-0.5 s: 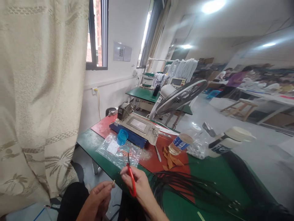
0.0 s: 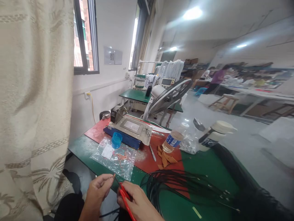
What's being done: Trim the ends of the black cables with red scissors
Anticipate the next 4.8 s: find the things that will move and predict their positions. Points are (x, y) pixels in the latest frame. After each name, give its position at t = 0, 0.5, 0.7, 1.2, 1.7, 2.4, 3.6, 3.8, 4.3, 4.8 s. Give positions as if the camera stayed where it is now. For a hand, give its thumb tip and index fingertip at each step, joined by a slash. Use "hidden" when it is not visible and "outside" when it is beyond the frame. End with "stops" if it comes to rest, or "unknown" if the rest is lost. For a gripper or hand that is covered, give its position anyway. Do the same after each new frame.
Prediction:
red-handled scissors: (124, 196) (130, 184) (132, 175) (123, 178) (123, 178) (124, 181) (123, 183) (122, 183) (124, 184) (126, 181)
black cable: (112, 178) (117, 168) (116, 169) (113, 177) (114, 182) (114, 184) (114, 185) (113, 184) (112, 184) (113, 182)
left hand: (115, 177)/(114, 178) (122, 167)/(120, 169) (119, 169)/(119, 169) (114, 176)/(116, 176) unknown
right hand: (119, 200)/(127, 201) (125, 186)/(137, 189) (123, 173)/(128, 182) (115, 176)/(117, 182) (116, 172)/(117, 184) (117, 176)/(117, 186) (115, 179)/(117, 187) (115, 178)/(116, 188) (112, 189)/(118, 188) (114, 181)/(119, 185)

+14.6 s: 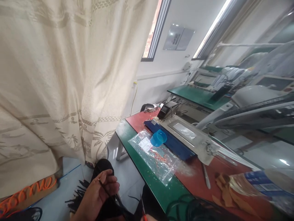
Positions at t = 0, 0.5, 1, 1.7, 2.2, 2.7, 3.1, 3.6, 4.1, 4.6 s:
red-handled scissors: hidden hidden (161, 199) (159, 195) (160, 193) (161, 194) (162, 194) (162, 195) (163, 190) (163, 192)
black cable: (105, 188) (116, 169) (133, 177) (145, 191) (150, 192) (152, 193) (154, 193) (153, 193) (150, 186) (149, 185)
left hand: (107, 172)/(111, 171) (115, 161)/(114, 160) (136, 175)/(136, 173) (146, 190)/(147, 195) (151, 191)/(154, 198) unknown

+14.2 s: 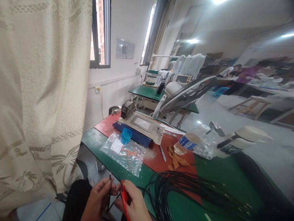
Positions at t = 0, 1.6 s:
right hand: (116, 196)/(118, 195) (125, 206)/(128, 215)

